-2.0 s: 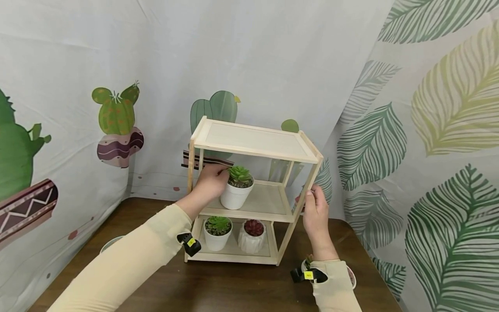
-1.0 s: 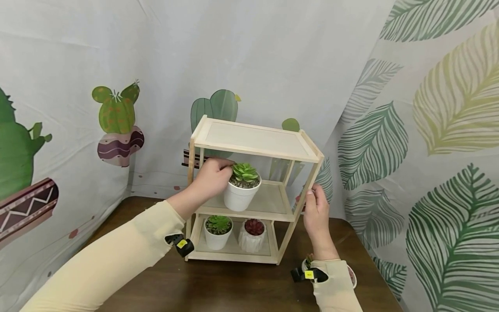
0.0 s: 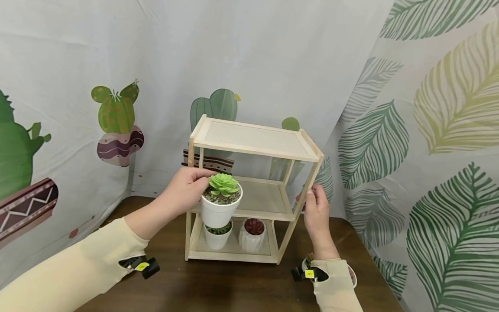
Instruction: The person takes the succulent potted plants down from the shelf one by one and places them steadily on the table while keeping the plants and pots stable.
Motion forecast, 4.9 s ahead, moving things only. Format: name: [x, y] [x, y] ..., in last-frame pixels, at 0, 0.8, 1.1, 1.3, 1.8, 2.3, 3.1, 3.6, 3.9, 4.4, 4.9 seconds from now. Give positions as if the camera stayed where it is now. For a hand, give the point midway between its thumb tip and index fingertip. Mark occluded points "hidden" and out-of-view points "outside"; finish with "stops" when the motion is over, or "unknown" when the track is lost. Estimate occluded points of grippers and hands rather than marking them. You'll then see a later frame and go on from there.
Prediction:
light green rosette succulent in white pot: [221, 203] [178, 202] [168, 204] [162, 206] [154, 211] [152, 219] [160, 236] [160, 245] [160, 249] [161, 253] [160, 256]
left hand: [208, 176] [165, 176] [153, 179] [146, 181] [136, 188] [135, 199] [142, 219] [141, 228] [142, 232] [142, 237] [142, 241]

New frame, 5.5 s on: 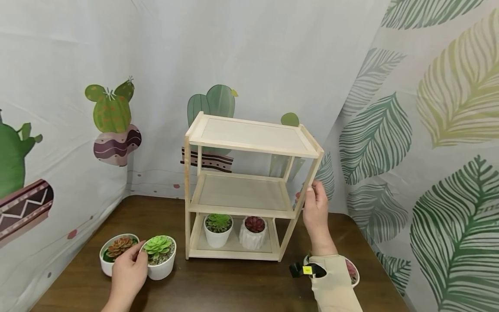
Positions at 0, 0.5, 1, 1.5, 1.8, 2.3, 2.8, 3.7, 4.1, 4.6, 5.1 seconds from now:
left hand: [140, 244] [139, 244] [137, 242] [141, 237] [144, 230] [153, 211] [170, 188] [180, 177] [181, 178] stops
right hand: [301, 185] [300, 185] [301, 184] [298, 188] [297, 190] [298, 197] [294, 208] [263, 230] [259, 229] [258, 226] [258, 220]

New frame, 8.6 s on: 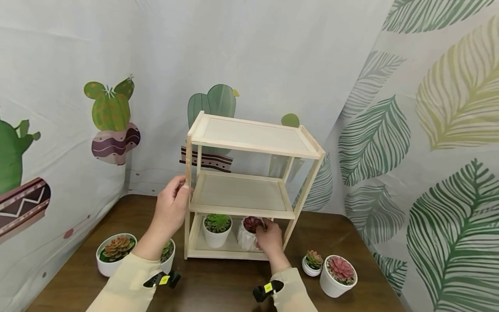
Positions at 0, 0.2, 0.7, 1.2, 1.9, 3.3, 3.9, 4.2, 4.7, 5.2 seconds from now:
dark red succulent in ribbed white pot: [250, 233] [251, 233] [251, 232] [251, 234] [250, 237] [281, 266] [299, 286] [304, 293] [312, 294] [312, 294]
right hand: [255, 219] [254, 218] [255, 220] [254, 219] [254, 219] [285, 252] [305, 272] [311, 278] [318, 280] [321, 282]

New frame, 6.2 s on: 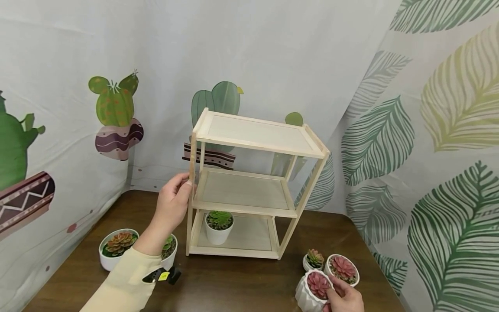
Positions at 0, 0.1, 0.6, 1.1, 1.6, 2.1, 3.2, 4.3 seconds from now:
left hand: [189, 178] [189, 178] [187, 179] [187, 180] [187, 180] [187, 180] [184, 182] [183, 199]
right hand: [322, 282] [323, 283] [324, 284] [325, 283] [327, 284] [328, 285] [335, 253] [312, 191]

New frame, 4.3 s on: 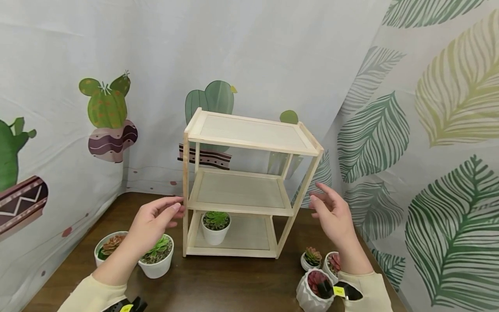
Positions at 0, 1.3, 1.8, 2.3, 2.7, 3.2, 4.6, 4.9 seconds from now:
left hand: [177, 200] [200, 220] [203, 217] [204, 216] [202, 214] [201, 212] [205, 213] [206, 212]
right hand: [307, 189] [299, 180] stops

